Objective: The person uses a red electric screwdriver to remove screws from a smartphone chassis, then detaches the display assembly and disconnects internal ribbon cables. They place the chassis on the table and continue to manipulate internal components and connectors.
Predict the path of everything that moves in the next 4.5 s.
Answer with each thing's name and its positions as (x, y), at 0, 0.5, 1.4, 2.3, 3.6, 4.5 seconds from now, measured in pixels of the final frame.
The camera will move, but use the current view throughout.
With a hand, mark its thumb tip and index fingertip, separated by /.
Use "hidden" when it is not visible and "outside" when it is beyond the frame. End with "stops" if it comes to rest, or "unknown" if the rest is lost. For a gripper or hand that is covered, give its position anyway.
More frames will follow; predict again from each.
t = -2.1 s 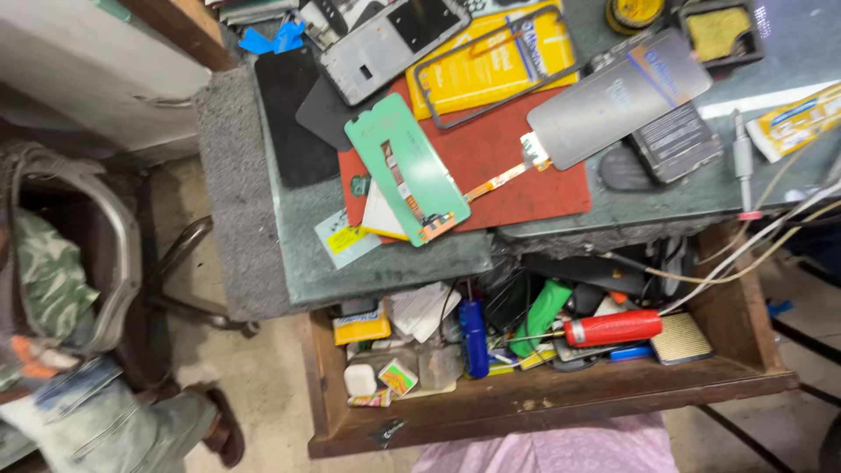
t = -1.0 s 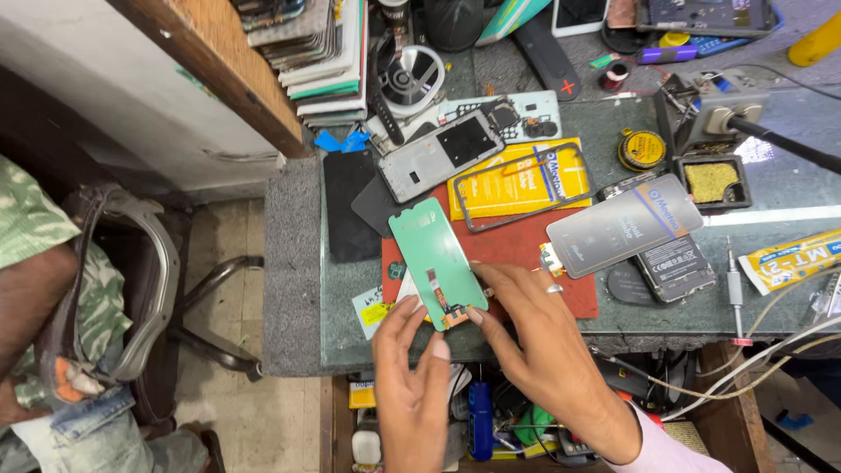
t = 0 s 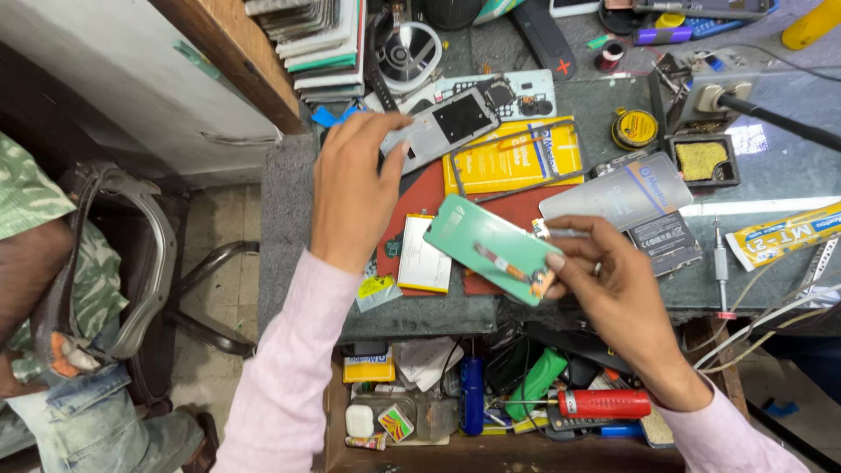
red electric screwdriver: (599, 403) (599, 403) (599, 403) (593, 421) outside (605, 401)
left hand: (404, 147)/(406, 118) (372, 243)/(371, 230) (452, 380)/(455, 365) (477, 419)/(492, 389) outside (247, 440)/(237, 453)
right hand: (555, 257)/(551, 224) (572, 303)/(566, 291) (495, 419)/(481, 380) (612, 454)/(584, 388) outside/(563, 443) (606, 417)/(589, 369)

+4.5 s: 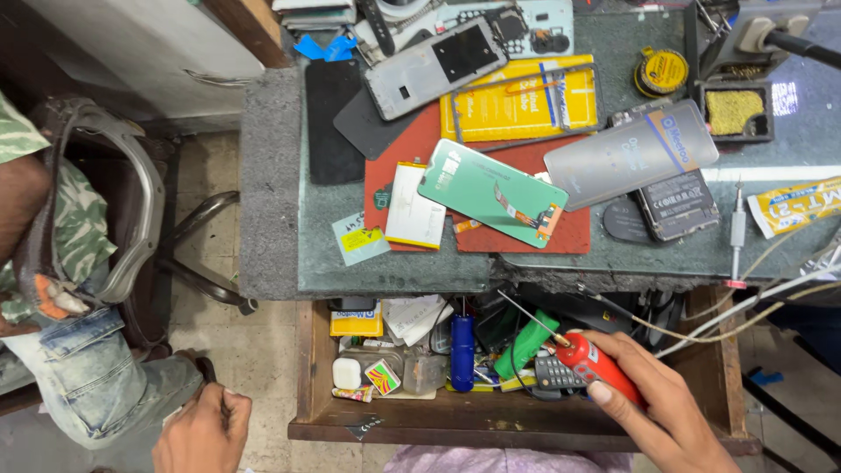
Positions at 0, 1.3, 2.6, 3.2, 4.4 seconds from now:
red electric screwdriver: (598, 372) (587, 381) (587, 413) (615, 384) (596, 403)
grey smartphone chassis with black patch: (435, 68) (446, 57) (433, 248) (472, 344) (468, 415)
left hand: (231, 390)/(222, 401) (438, 88)/(431, 12) (348, 199)/(417, 143) (429, 262)/(505, 253) (451, 333)/(499, 354)
right hand: (597, 387)/(584, 338) (567, 390)/(577, 348) (573, 417)/(580, 362) (592, 380)/(609, 325) (586, 415)/(587, 358)

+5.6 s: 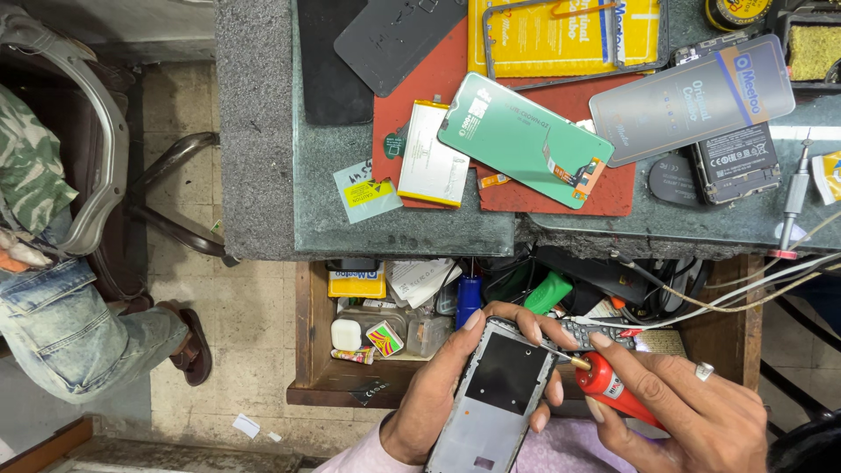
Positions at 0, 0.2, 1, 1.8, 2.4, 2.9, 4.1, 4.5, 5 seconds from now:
red electric screwdriver: (612, 388) (614, 389) (613, 397) (546, 402) (549, 404) (543, 403) (533, 398) stops
grey smartphone chassis with black patch: (493, 401) (494, 399) (493, 399) (474, 310) (467, 314) (472, 311) (484, 308) (483, 310) (492, 311)
left hand: (473, 308)/(532, 338) (474, 309)/(529, 338) (447, 303)/(518, 316) (363, 268)/(412, 264) (308, 256)/(382, 277) (308, 264)/(393, 281) (337, 250)/(407, 276) (332, 250)/(404, 278) (337, 257)/(417, 284)
right hand: (597, 394)/(606, 337) (598, 392)/(608, 337) (598, 406)/(610, 344) (525, 413)/(541, 369) (530, 416)/(552, 379) (524, 415)/(544, 376) (510, 412)/(528, 369) stops

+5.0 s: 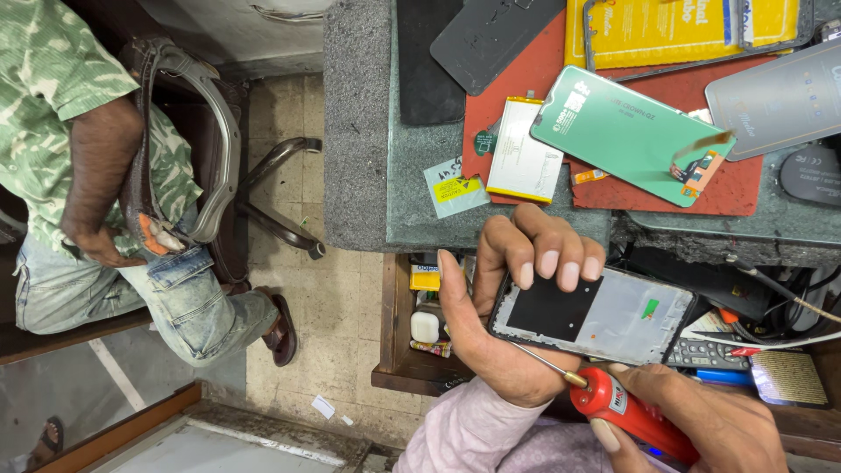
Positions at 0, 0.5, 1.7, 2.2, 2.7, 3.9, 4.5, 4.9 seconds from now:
red electric screwdriver: (628, 411) (649, 422) (666, 451) (763, 458) outside outside outside outside
grey smartphone chassis with black patch: (591, 311) (573, 298) (589, 409) (534, 417) (513, 448) stops
left hand: (435, 250)/(511, 279) (403, 235)/(482, 243) (537, 320)/(599, 298) (566, 360)/(621, 348) (575, 404)/(624, 413) (578, 408)/(626, 420) (575, 405)/(628, 414) (575, 408)/(625, 411)
right hand: (600, 422)/(622, 377) (625, 429)/(643, 380) (659, 465)/(646, 420) (739, 471)/(750, 400) outside/(732, 420) outside/(732, 438) outside/(712, 456) outside/(729, 443)

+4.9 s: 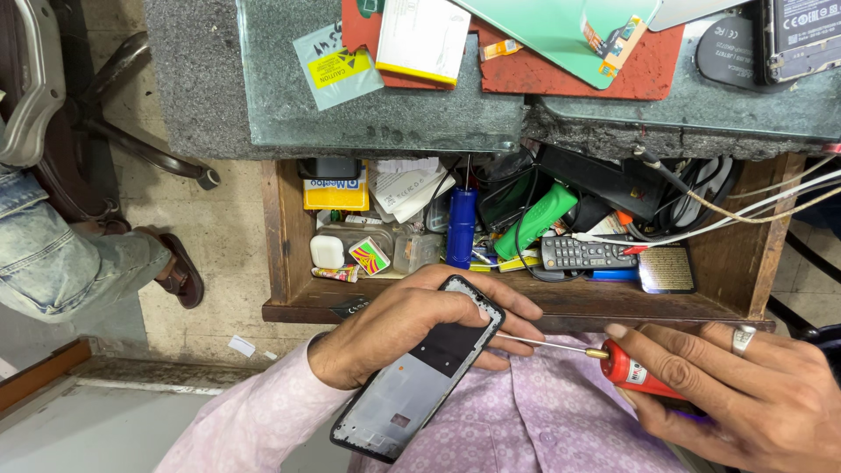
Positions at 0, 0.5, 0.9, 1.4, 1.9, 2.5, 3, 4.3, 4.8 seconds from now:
red electric screwdriver: (640, 371) (638, 370) (637, 376) (633, 383) (633, 369) (659, 336) (670, 333) (704, 317) (717, 306)
grey smartphone chassis with black patch: (418, 369) (417, 368) (418, 370) (418, 368) (430, 334) (444, 296) (460, 269) (478, 233) (479, 233)
left hand: (479, 315)/(529, 312) (476, 312)/(529, 311) (480, 315)/(531, 314) (476, 310)/(533, 309) (476, 265)/(544, 259) (492, 221)/(566, 214) (515, 187)/(596, 172) (553, 130)/(647, 113) (555, 127)/(654, 113)
right hand: (636, 399)/(619, 329) (634, 394)/(621, 328) (635, 394)/(620, 330) (623, 400)/(611, 340) (623, 383)/(612, 323) (647, 349)/(656, 285) (656, 335)/(671, 277) (679, 311)/(708, 254) (693, 292)/(728, 234)

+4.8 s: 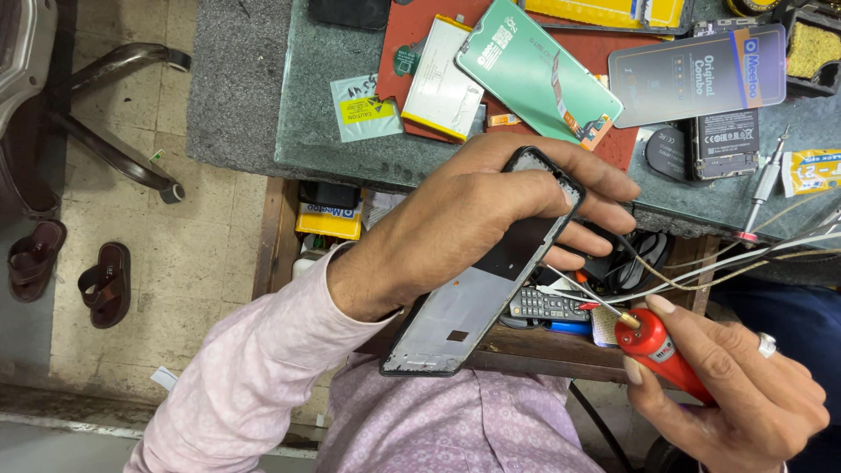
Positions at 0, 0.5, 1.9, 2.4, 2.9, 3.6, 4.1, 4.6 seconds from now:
red electric screwdriver: (660, 352) (638, 365) (629, 377) (622, 384) (629, 376) (627, 376) (633, 373) (615, 383)
left hand: (555, 189)/(622, 190) (556, 182)/(626, 183) (556, 175)/(627, 171) (557, 179)/(626, 171) (559, 175)/(626, 170) (557, 183)/(624, 175) (563, 188)/(630, 178) (559, 174)/(623, 165)
right hand: (641, 340)/(669, 293) (619, 361)/(642, 311) (603, 381)/(631, 322) (600, 382)/(625, 329) (615, 369)/(631, 322) (612, 374)/(630, 324) (620, 367)/(636, 321) (600, 383)/(619, 334)

